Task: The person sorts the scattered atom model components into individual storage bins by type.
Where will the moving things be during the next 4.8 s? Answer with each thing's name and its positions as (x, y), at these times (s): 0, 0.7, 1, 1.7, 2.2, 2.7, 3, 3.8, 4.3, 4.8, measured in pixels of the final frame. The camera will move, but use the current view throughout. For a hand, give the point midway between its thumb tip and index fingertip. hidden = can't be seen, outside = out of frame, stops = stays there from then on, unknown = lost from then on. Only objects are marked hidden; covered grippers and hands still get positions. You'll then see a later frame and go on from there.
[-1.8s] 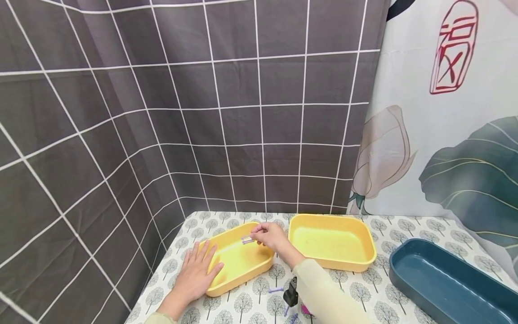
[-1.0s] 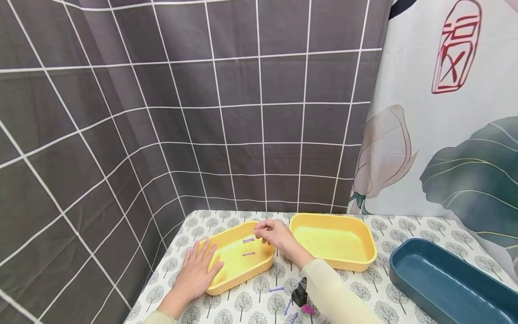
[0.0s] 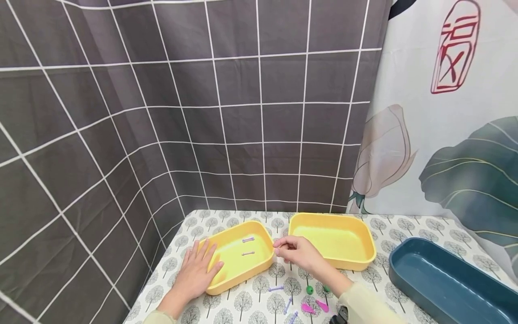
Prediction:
purple bond stick: (294, 318) (294, 318) (294, 318) (294, 318) (294, 318) (296, 319) (294, 318) (289, 315) (282, 289) (274, 283)
right hand: (278, 251) (292, 269) (295, 282) (300, 312) (300, 321) (303, 323) outside (296, 315) (289, 296) (278, 285)

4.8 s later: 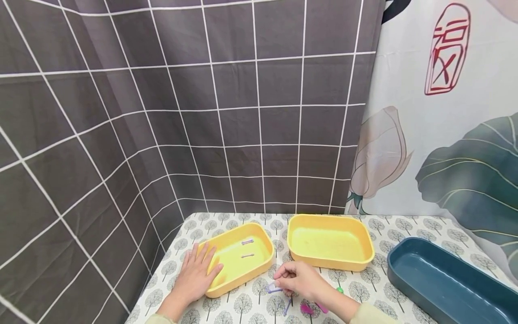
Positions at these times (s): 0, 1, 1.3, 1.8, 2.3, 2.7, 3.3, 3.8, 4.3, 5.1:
purple bond stick: (273, 283) (251, 274) (247, 270) (240, 262) (234, 256) (231, 252) (225, 253) stops
right hand: (278, 286) (258, 276) (256, 272) (248, 263) (242, 258) (238, 254) (234, 249) (249, 248) (263, 253) (276, 277)

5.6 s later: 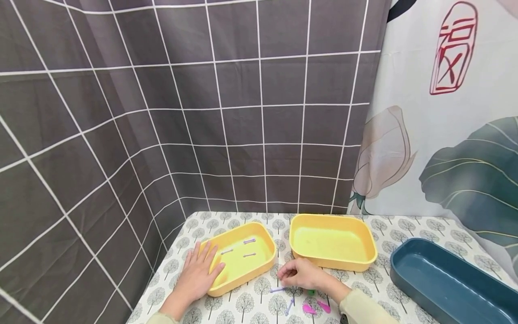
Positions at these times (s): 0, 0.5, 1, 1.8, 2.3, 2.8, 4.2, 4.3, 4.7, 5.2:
purple bond stick: (278, 290) (278, 290) (277, 290) (276, 285) (278, 279) (273, 269) (240, 253) (239, 254) stops
right hand: (284, 286) (284, 292) (286, 294) (286, 286) (284, 278) (278, 270) (247, 254) (247, 254) (244, 255) (240, 252)

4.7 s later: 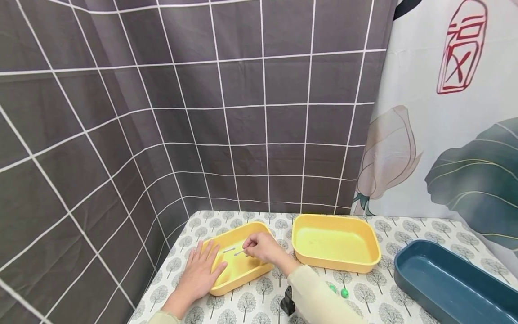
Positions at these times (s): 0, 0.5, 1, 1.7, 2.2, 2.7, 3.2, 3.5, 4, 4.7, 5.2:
right hand: (247, 254) (242, 252) (253, 251) (277, 263) (284, 275) (290, 287) (294, 294) (295, 301) (297, 303) (297, 307) (296, 301)

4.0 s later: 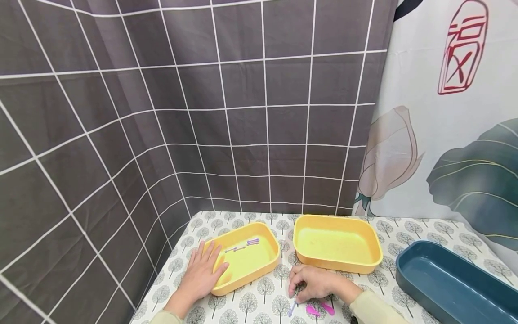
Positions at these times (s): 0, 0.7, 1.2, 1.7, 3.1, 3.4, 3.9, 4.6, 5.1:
purple bond stick: (293, 308) (293, 307) (287, 302) (286, 289) (262, 255) (258, 252) (253, 249) (262, 263) (262, 263)
right hand: (298, 304) (299, 307) (297, 302) (293, 288) (270, 255) (267, 252) (261, 248) (274, 244) (294, 245)

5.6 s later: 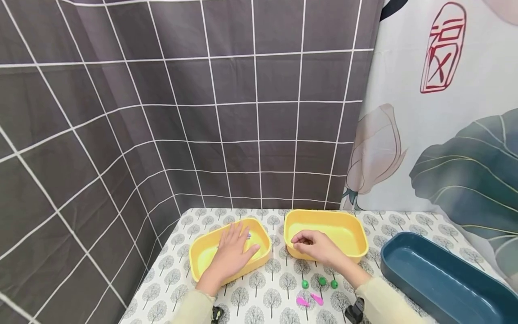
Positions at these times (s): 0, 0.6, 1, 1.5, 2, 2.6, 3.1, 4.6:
green atom ball: (334, 283) (334, 283) (334, 283) (334, 283) (334, 283) (334, 282) (334, 280) (339, 243)
left hand: (256, 237) (280, 233) (293, 231) (304, 230) (309, 227) unknown
right hand: (296, 247) (315, 257) (329, 268) (336, 278) (335, 285) (334, 288) (334, 288) (339, 247)

